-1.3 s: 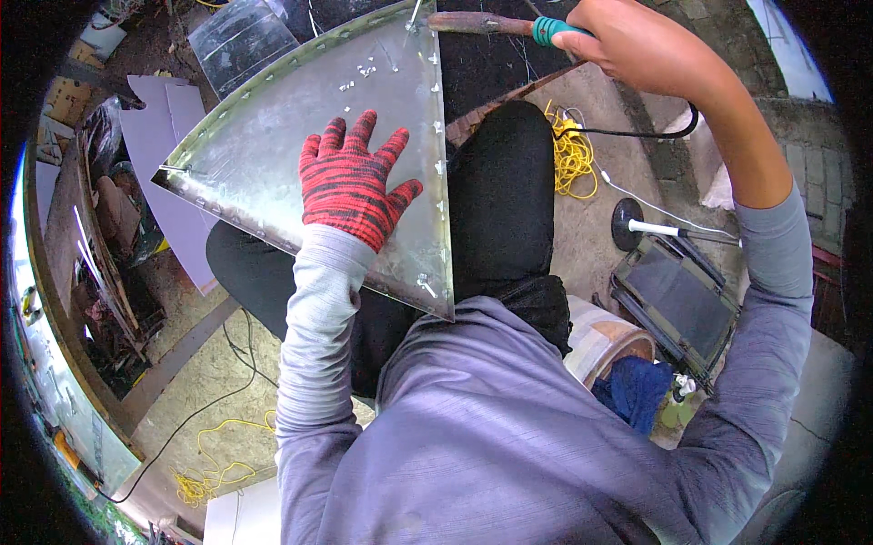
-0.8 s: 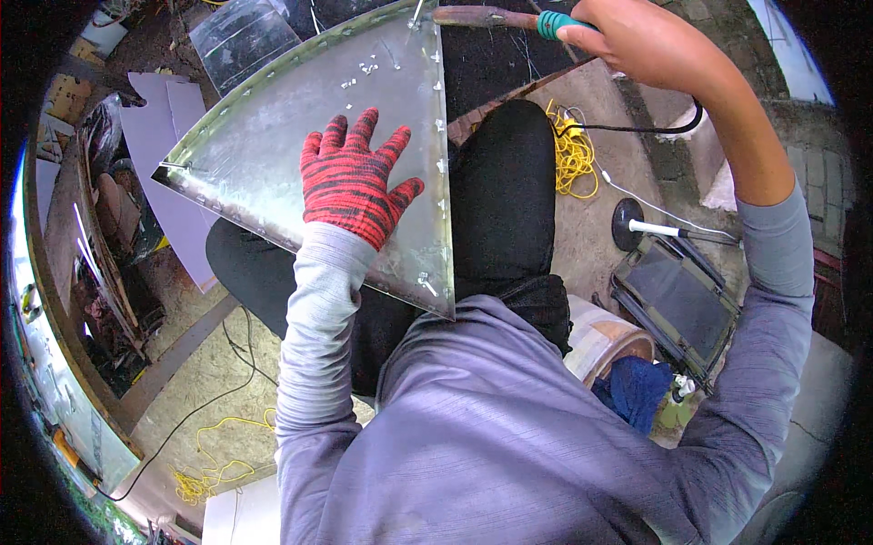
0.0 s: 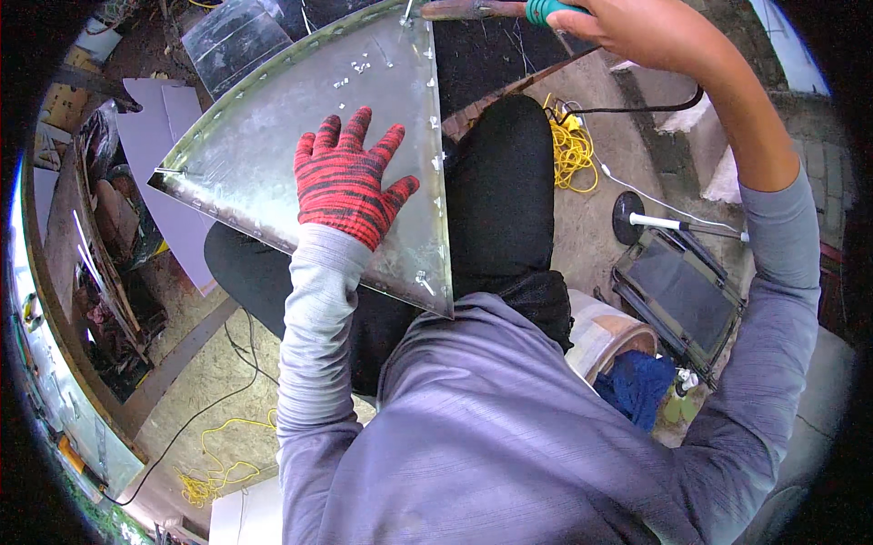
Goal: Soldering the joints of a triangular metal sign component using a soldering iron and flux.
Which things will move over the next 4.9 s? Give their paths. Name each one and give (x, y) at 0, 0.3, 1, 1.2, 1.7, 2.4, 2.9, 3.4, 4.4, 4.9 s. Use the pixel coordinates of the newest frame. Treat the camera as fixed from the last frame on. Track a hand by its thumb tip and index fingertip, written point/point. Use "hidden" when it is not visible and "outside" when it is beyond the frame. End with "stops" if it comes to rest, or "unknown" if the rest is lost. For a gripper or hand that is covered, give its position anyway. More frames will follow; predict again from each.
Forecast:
soldering iron with green handle: (520, 10) (520, 8) (522, 7) (520, 5) (522, 5) (521, 17) (521, 19) (526, 24) (555, 7) (598, 45)
left hand: (406, 183)/(393, 127) (403, 183)/(393, 127) (403, 182)/(392, 127) (402, 183)/(390, 128) (402, 181)/(391, 126) (403, 180)/(394, 125) (403, 180)/(393, 125) (405, 179)/(398, 123) (402, 182)/(391, 127) (385, 177)/(377, 139)
right hand: (559, 18)/(606, 32) (563, 17)/(608, 36) (562, 17)/(603, 27) (560, 15)/(598, 22) (561, 19)/(604, 28) (569, 29)/(591, 27) (559, 34)/(607, 44) (572, 31)/(596, 37) (603, 31)/(640, 52) (606, 75)/(599, 78)

